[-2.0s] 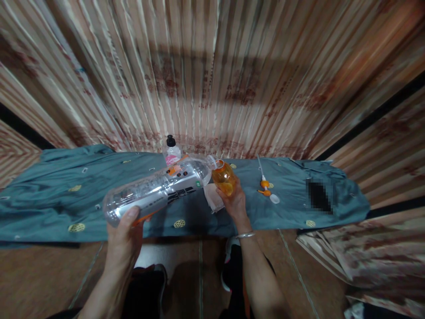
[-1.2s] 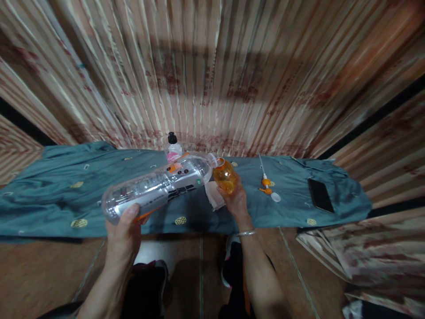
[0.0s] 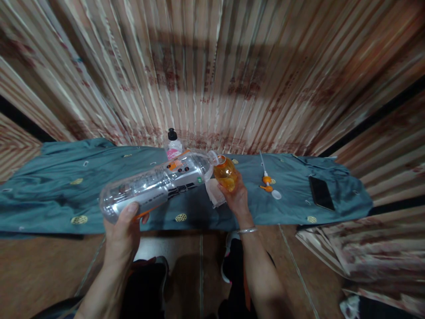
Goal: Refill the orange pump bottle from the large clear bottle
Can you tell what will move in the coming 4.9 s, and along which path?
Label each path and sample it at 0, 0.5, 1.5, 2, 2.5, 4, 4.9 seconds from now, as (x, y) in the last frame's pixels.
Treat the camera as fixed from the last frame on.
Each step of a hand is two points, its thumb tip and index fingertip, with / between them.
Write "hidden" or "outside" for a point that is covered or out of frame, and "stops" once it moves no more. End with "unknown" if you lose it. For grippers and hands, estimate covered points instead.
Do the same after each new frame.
left hand: (140, 200)/(130, 185) (141, 200)/(128, 183) (139, 201)/(125, 184) (140, 200)/(126, 183) (139, 200)/(123, 179) (140, 200)/(121, 179) (139, 201)/(124, 183)

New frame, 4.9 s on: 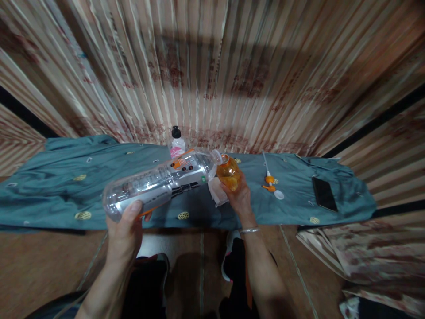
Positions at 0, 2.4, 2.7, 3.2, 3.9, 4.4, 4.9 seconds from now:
large clear plastic bottle: (160, 185) (158, 186) (158, 187) (158, 187) (161, 185) (169, 183) (171, 184)
left hand: (144, 198)/(128, 180) (141, 201)/(128, 182) (142, 200)/(128, 178) (142, 201)/(128, 180) (145, 199)/(133, 183) (150, 202)/(142, 188) (155, 206)/(144, 186)

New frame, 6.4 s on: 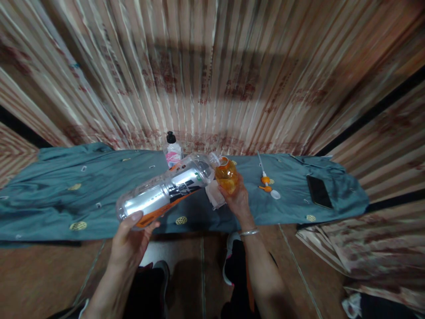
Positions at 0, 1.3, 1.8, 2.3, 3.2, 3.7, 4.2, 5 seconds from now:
large clear plastic bottle: (166, 191) (160, 194) (158, 193) (157, 193) stops
left hand: (149, 211)/(142, 201) (137, 219)/(138, 201) (137, 217)/(136, 200) (138, 214)/(135, 195) (134, 217)/(128, 195) stops

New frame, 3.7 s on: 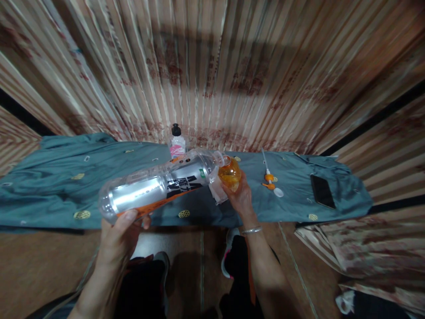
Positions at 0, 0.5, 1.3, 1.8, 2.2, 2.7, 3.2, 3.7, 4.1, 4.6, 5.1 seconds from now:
left hand: (140, 207)/(133, 186) (140, 207)/(133, 183) (139, 208)/(135, 185) (139, 208)/(131, 185) (138, 209)/(135, 186) (139, 207)/(137, 195) (139, 208)/(133, 184) (140, 207)/(126, 176) (140, 208)/(128, 179) (139, 208)/(129, 182) (137, 208)/(134, 188)

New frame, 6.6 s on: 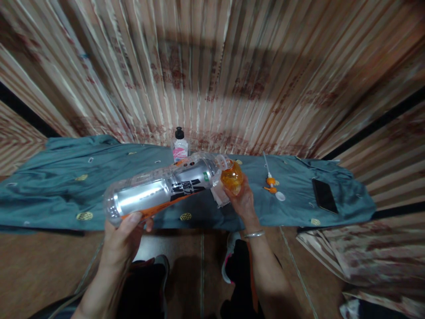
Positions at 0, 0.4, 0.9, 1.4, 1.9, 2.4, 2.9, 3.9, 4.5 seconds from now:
left hand: (143, 210)/(140, 196) (142, 210)/(139, 193) (144, 210)/(138, 189) (144, 211)/(139, 191) (145, 210)/(134, 183) (146, 210)/(133, 180) (144, 211)/(133, 183) stops

